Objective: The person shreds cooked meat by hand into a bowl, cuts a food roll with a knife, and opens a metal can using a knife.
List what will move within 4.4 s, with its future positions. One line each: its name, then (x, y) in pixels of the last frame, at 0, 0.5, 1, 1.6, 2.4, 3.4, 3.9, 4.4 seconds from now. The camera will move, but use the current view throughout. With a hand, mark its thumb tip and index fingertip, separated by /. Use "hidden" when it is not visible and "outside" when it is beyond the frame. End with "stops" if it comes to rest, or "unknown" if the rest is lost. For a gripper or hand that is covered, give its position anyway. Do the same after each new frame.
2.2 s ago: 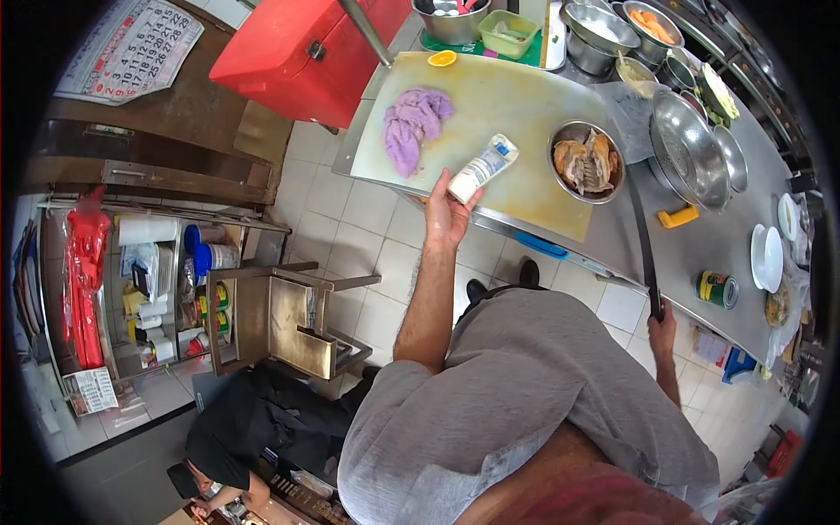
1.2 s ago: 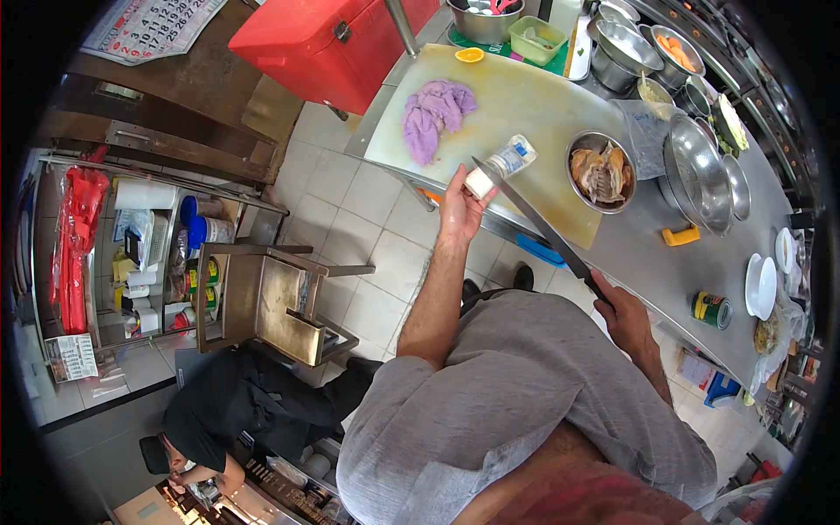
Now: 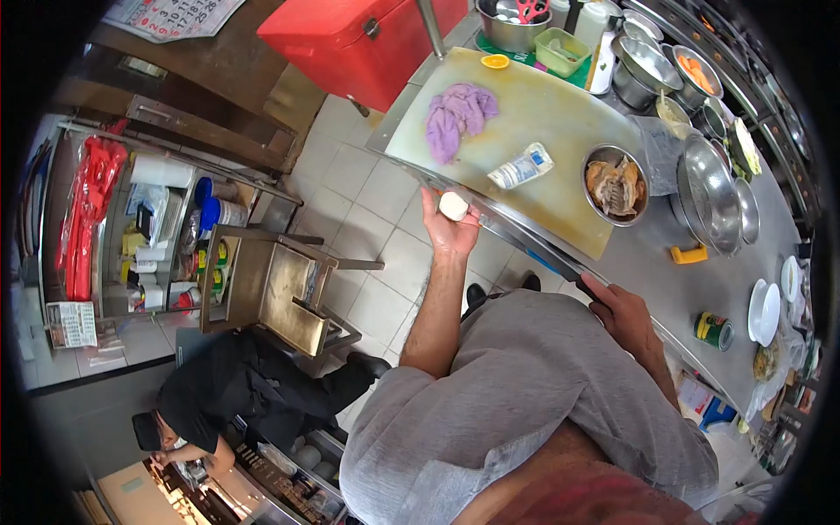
white slice of food roll: (453, 205) (453, 206) (418, 170) (426, 155) (489, 178) (755, 298) (790, 330) (790, 330)
long black-handled knife: (538, 247) (527, 240) (507, 214) (508, 187) (550, 256) (701, 422) (696, 422) (725, 404)
left hand: (420, 189)/(452, 184) (414, 193)/(454, 182) (373, 181)/(395, 135) (384, 151)/(417, 134) (452, 155)/(487, 162) (776, 337)/(779, 329) (749, 363)/(745, 359) (755, 338)/(753, 330)
right hand: (595, 310)/(584, 274) (594, 304)/(579, 274) (582, 296)/(575, 253) (581, 281)/(572, 242) (606, 334)/(599, 302) (675, 466)/(690, 465) (679, 460)/(693, 456) (709, 447)/(720, 442)

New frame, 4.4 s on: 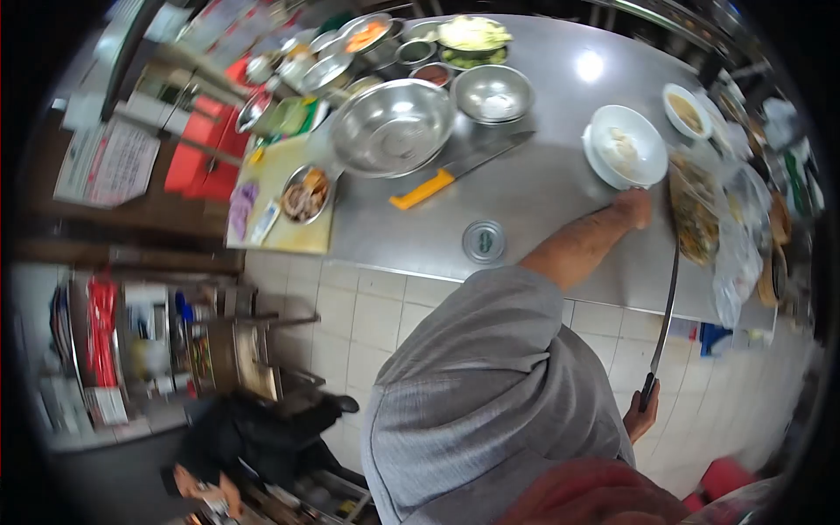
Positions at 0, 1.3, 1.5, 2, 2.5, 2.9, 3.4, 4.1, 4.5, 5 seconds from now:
white food roll in printed plastic tube: (266, 220) (266, 220) (266, 220) (266, 220) (266, 220) (255, 220) (228, 235) (219, 238) (215, 248) (196, 292)
long black-handled knife: (665, 322) hidden hidden hidden (506, 214) (506, 214) (506, 214) (506, 214) hidden hidden
left hand: (637, 213)/(634, 206) (258, 284)/(248, 280) (196, 380)/(186, 395) (201, 456)/(203, 470) (258, 247)/(238, 233) (249, 232)/(247, 225) (226, 239)/(213, 223) (215, 243)/(213, 235) (208, 247)/(205, 247) (193, 288)/(187, 295)
right hand: (640, 392)/(659, 380) (187, 386)/(177, 396) (174, 386)/(162, 384) (173, 349)/(155, 340) (257, 217)/(252, 208) (265, 246)/(256, 229) (231, 245)/(225, 228) (217, 254)/(215, 239) (221, 262)/(216, 244) (202, 250)/(196, 236)

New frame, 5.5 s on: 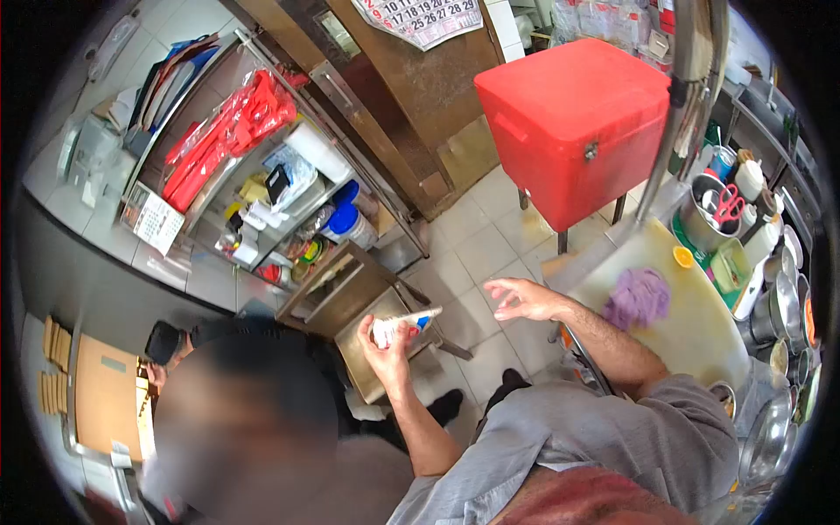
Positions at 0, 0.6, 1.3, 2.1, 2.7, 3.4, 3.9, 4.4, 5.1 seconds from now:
white food roll in printed plastic tube: (402, 327) (383, 201) (429, 85) (528, 38) hidden hidden hidden hidden hidden
red cooler lid: (575, 89) (575, 89) (558, 82) (632, 89) (664, 80) (655, 99) (618, 100) (581, 99) (581, 99)
left hand: (401, 323)/(374, 315) (382, 197)/(367, 195) (428, 82)/(423, 78) (527, 34)/(534, 32) (593, 71)/(605, 72) (602, 81)/(603, 82) (611, 82)/(612, 84) (622, 25)/(626, 27) (535, 42)/(538, 44)
right hand: (496, 319)/(487, 288) (505, 146)/(509, 145) (486, 93)/(486, 93) (546, 44)/(559, 49) (615, 28)/(614, 15) (586, 39)/(587, 39) (560, 39)/(561, 45) (519, 39)/(517, 43) (452, 118)/(450, 125)

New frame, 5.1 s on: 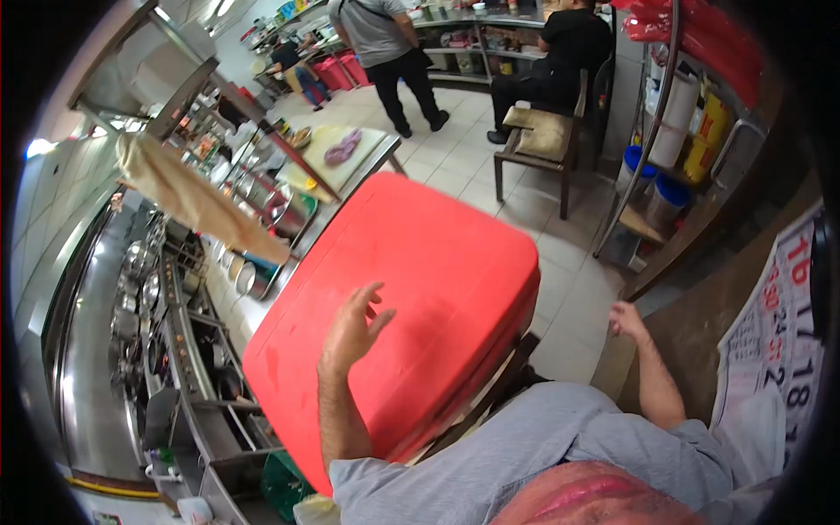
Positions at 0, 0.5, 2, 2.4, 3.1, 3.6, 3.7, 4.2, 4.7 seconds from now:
cooked chicken meat: (301, 138) (301, 138) (301, 138) (301, 138) (296, 139) (298, 142) (298, 140) (288, 124) (288, 118)
left hand: (395, 316)/(383, 287) (420, 184)/(405, 182) (337, 146)/(324, 150) (326, 125)/(313, 133) (301, 130)/(297, 135) (298, 133)/(298, 137) (298, 130)/(299, 134) (296, 115)/(295, 118) (300, 111)/(300, 114)
right hand: (610, 313)/(609, 306) (636, 268)/(632, 264) (474, 105)/(473, 108) (367, 96)/(362, 97) (299, 135)/(288, 142) (296, 145)/(294, 148) (294, 144)/(292, 147) (279, 126)/(276, 131) (277, 118)/(274, 123)

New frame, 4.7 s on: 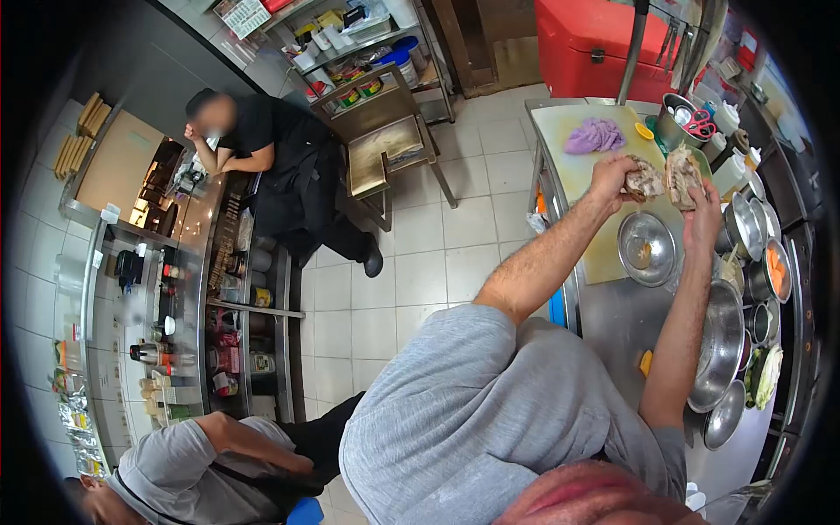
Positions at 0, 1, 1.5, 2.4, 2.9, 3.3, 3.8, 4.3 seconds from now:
yellow-handled knife: (647, 361) (647, 361) (647, 361) (647, 361) (647, 361) (647, 361) (647, 361) (670, 407)
cooked chicken meat: (664, 179) (663, 235) stops
steel bowl of raw shrimp: hidden (630, 517) (630, 517) (658, 474) (734, 369) (736, 441) (709, 477) (723, 463)
left hand: (635, 166)/(636, 161) (564, 226)/(564, 220) (604, 253)/(607, 247) (616, 383)/(629, 377) (630, 330)/(637, 320) (591, 282)/(595, 275) (616, 381)/(634, 374) (636, 391)/(658, 382)
right hand: (691, 185)/(697, 176) (662, 276)/(674, 278) (666, 281)/(682, 284) (634, 493)/(636, 497) (721, 415)/(730, 413) (716, 469)/(711, 476) (692, 491)/(691, 490) (700, 472)/(697, 474)

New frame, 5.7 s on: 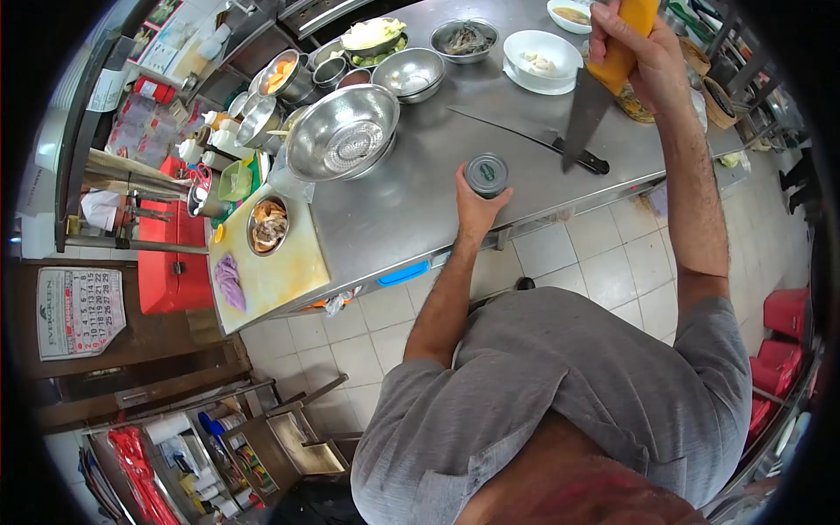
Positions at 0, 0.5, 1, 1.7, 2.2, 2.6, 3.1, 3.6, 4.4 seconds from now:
yellow-handled knife: (602, 81) (593, 83) (581, 77) (580, 80) (608, 78) (585, 87) (583, 88) (598, 94) (631, 152)
green-labelled metal can: (486, 176) (504, 179) stops
left hand: (511, 192)/(465, 162) (527, 193)/(487, 167) (516, 190)/(483, 160) (518, 191)/(494, 160) (519, 195)/(494, 155) (523, 192)/(484, 159) (517, 188)/(479, 158) (511, 189)/(475, 160) (510, 193)/(481, 161)
right hand: (591, 12)/(604, 22) (620, 16)/(631, 31) outside/(583, 5) outside/(568, 6) outside (565, 18)/(585, 23) (568, 20)/(586, 27) (617, 49)/(612, 2) (653, 159)/(662, 143)

